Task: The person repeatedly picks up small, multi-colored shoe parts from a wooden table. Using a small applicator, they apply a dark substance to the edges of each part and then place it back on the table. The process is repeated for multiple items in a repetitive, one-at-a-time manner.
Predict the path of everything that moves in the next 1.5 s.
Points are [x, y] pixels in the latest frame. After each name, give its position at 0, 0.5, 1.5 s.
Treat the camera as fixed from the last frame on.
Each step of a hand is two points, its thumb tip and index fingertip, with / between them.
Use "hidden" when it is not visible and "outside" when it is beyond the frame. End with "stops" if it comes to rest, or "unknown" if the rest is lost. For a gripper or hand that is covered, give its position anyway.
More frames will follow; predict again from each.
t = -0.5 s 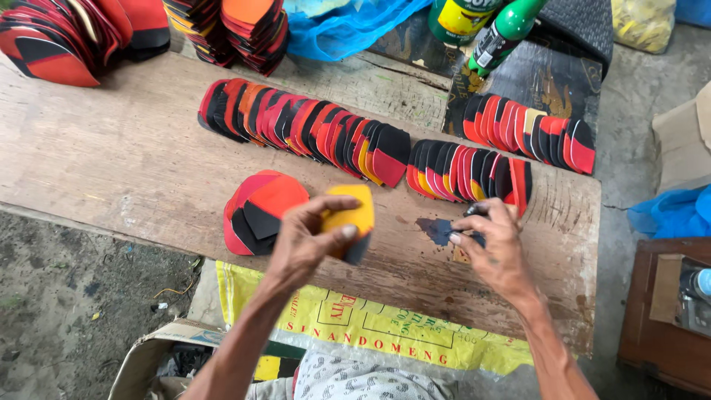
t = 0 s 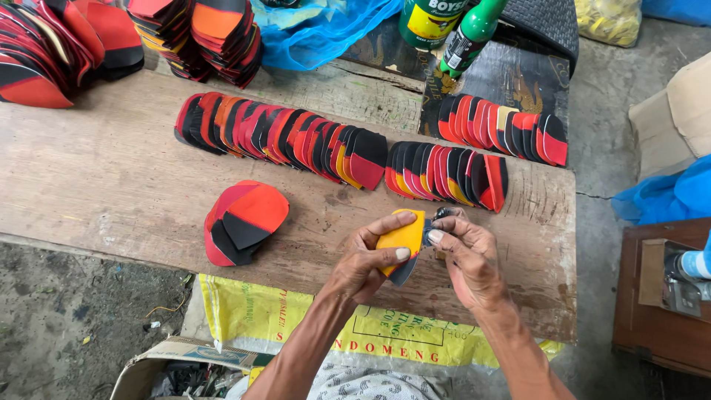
left hand: [404, 256]/[410, 218] [408, 269]/[419, 232] [411, 251]/[417, 213]
right hand: [437, 239]/[433, 229] [449, 232]/[447, 225] [437, 250]/[436, 244]

